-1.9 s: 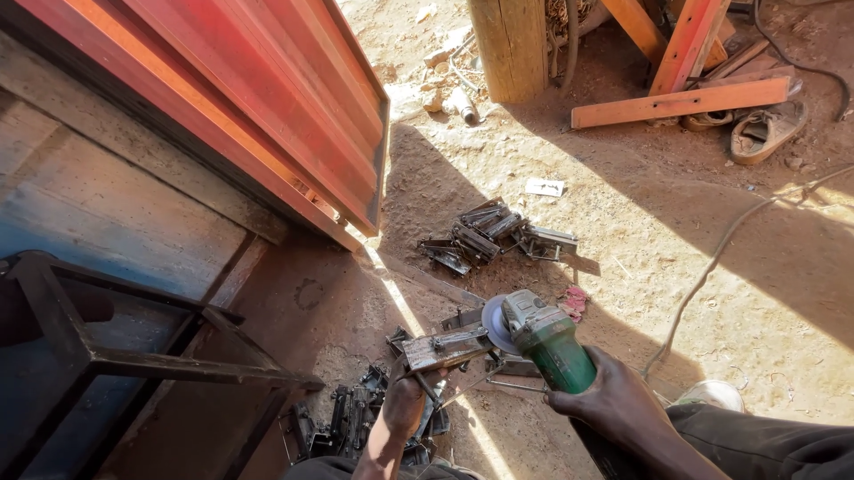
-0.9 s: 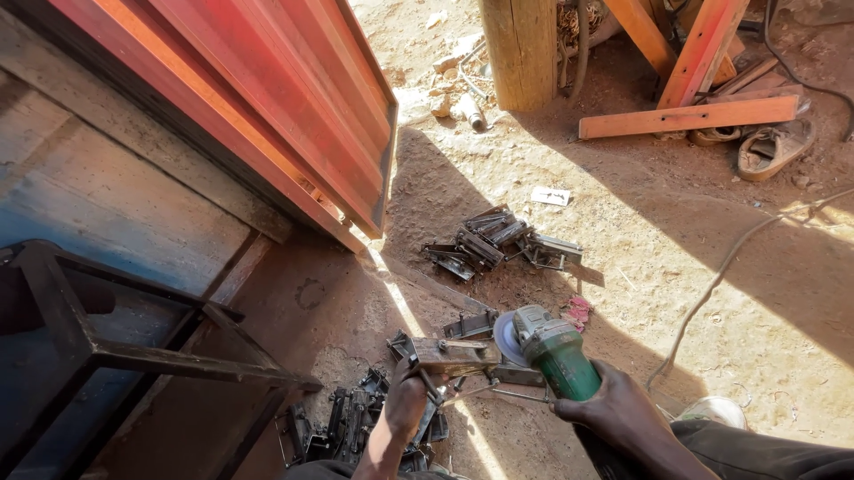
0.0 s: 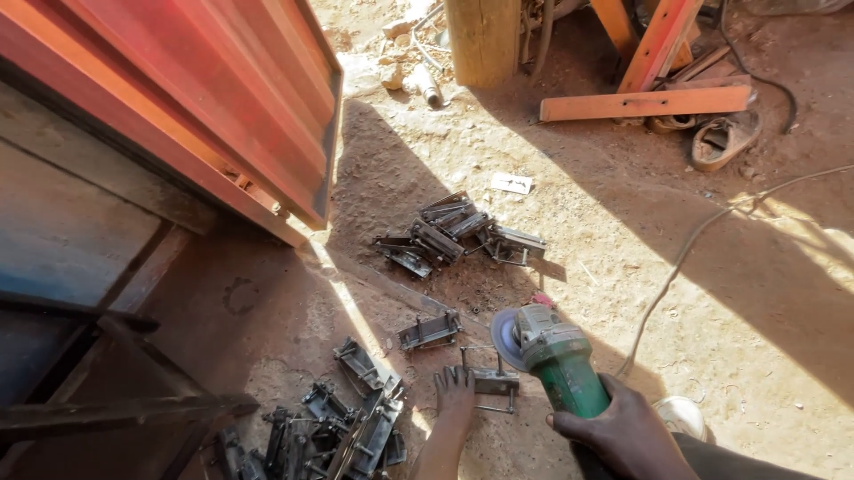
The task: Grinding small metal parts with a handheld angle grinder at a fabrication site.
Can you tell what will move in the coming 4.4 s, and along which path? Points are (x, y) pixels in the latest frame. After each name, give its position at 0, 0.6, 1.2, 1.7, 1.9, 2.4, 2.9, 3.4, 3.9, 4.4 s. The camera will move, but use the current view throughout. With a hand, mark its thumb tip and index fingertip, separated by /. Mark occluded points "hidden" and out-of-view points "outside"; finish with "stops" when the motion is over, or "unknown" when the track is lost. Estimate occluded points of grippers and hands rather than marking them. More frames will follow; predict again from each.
green angle grinder: (563, 371) (567, 367) (546, 390) (521, 415) (528, 414) (506, 423) (504, 428) (496, 435) stops
metal bracket with bolts: (488, 383) (497, 386) (416, 443) outside outside (422, 460) (431, 479) (419, 457) stops
left hand: (467, 405)/(470, 370) (493, 409)/(477, 386) (399, 402)/(398, 389) (341, 465)/(325, 429) (349, 436)/(320, 410) (391, 410)/(370, 405) (383, 397)/(384, 399) (391, 398)/(376, 392) stops
right hand: (552, 421)/(577, 397) (555, 412)/(580, 392) (536, 447)/(555, 406) outside/(528, 431) (523, 479)/(530, 435) outside/(510, 433) outside/(507, 433) outside/(498, 459) outside/(507, 425) outside/(501, 438)

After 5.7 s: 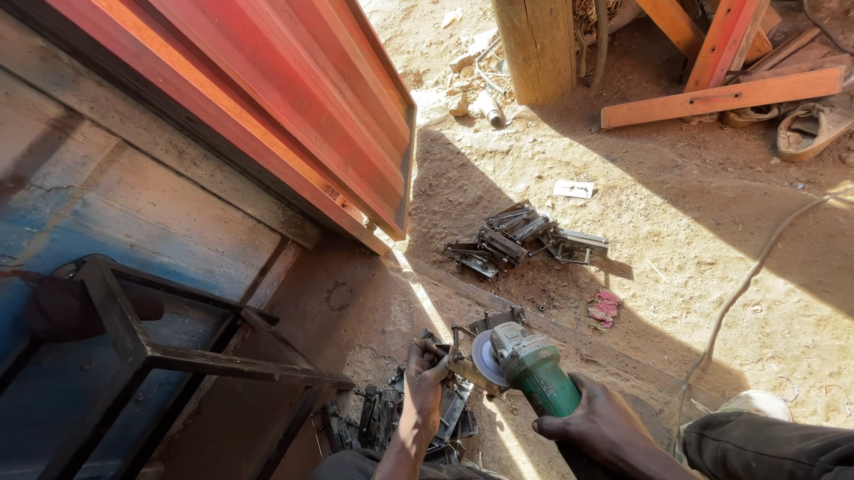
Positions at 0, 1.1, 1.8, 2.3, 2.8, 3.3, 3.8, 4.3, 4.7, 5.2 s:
metal bracket with bolts: (472, 372) (471, 377) (463, 375) (461, 375) (459, 373) (455, 371) stops
left hand: (450, 362)/(437, 350) (451, 353)/(437, 353) (450, 350)/(422, 352) (443, 352)/(421, 357) (443, 352)/(418, 358) (446, 352)/(419, 355) (435, 349)/(411, 353) (431, 348)/(410, 354) (430, 347)/(407, 354) (425, 344)/(404, 349)
right hand: (534, 427)/(548, 385) (534, 428)/(547, 385) (547, 429)/(568, 382) (543, 431)/(564, 383) (535, 434)/(552, 391) (533, 433)/(551, 382) (552, 420)/(568, 396) (546, 427)/(564, 389) (545, 425)/(567, 385) (551, 427)/(566, 398)

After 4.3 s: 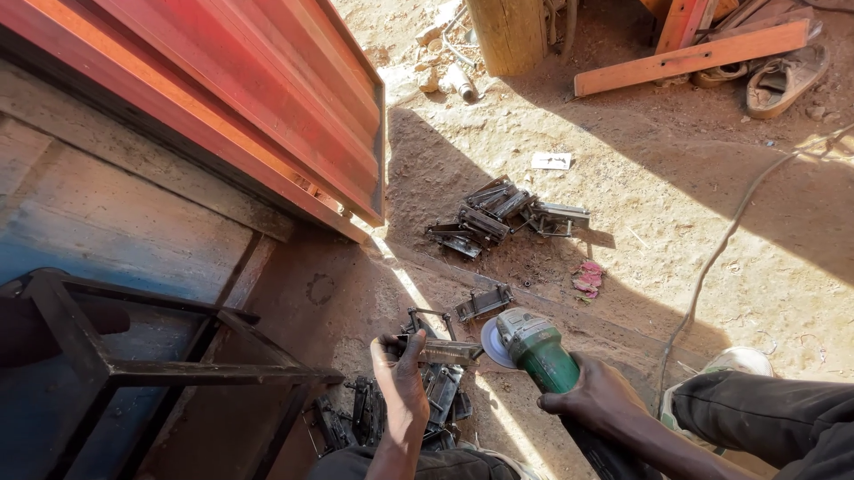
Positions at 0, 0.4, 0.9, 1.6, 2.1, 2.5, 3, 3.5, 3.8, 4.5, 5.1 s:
green angle grinder: (546, 357) (544, 358) (547, 358) (544, 345) (554, 333) (547, 343) (543, 347) (546, 346) (550, 349) (547, 347) (555, 349)
left hand: (418, 334)/(397, 343) (417, 333)/(394, 343) (412, 331)/(390, 338) (423, 341)/(417, 344) (424, 333)/(411, 341) (423, 332)/(407, 337) (434, 331)/(418, 339) (437, 333)/(421, 339) (435, 334)/(420, 340) (439, 336)/(426, 344) (429, 333)/(413, 342)
right hand: (541, 404)/(556, 364) (540, 402)/(559, 359) (545, 403)/(559, 372) (540, 387)/(557, 349) (549, 376)/(562, 349) (541, 385)/(551, 361) (539, 389)/(546, 360) (541, 391)/(547, 360) (545, 393)/(554, 365) (540, 392)/(547, 367) (547, 388)/(558, 372)

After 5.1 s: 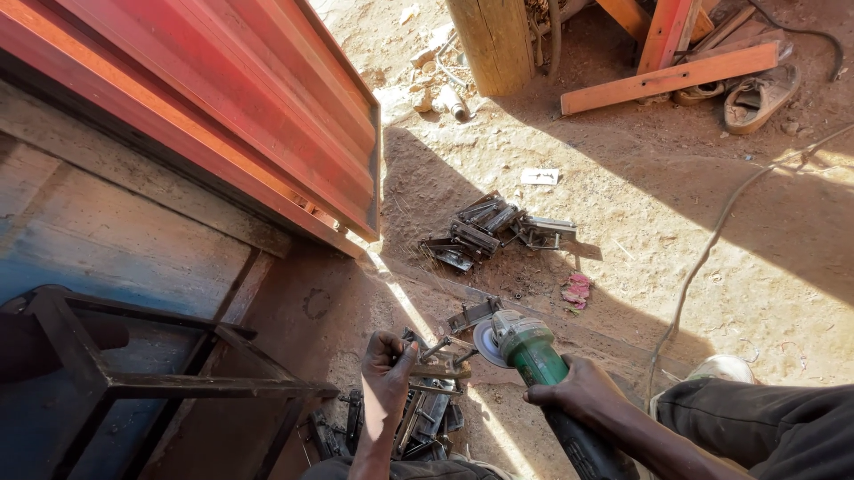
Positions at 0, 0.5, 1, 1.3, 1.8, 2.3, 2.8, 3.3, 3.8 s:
green angle grinder: (536, 359) (543, 351) (534, 357) (535, 358) (539, 356) (543, 345) (541, 348) (542, 341) (551, 333)
metal bracket with bolts: (435, 372) (430, 363) (433, 368) (431, 368) (431, 373) (439, 372) (469, 449) (451, 393) (426, 377)
left hand: (416, 345)/(400, 354) (401, 343)/(386, 351) (412, 343)/(395, 354) (411, 343)/(395, 353) (426, 347)/(410, 348) (421, 393)/(430, 372) (473, 464)/(447, 445) (451, 391)/(444, 396) (424, 359)/(439, 370)
right hand: (528, 396)/(540, 381) (533, 389)/(548, 368) (527, 396)/(537, 366) (530, 397)/(543, 374) (530, 395)/(544, 365) (534, 381)/(546, 365) (533, 386)/(547, 367) (536, 378)/(551, 361) (543, 366)/(561, 352)

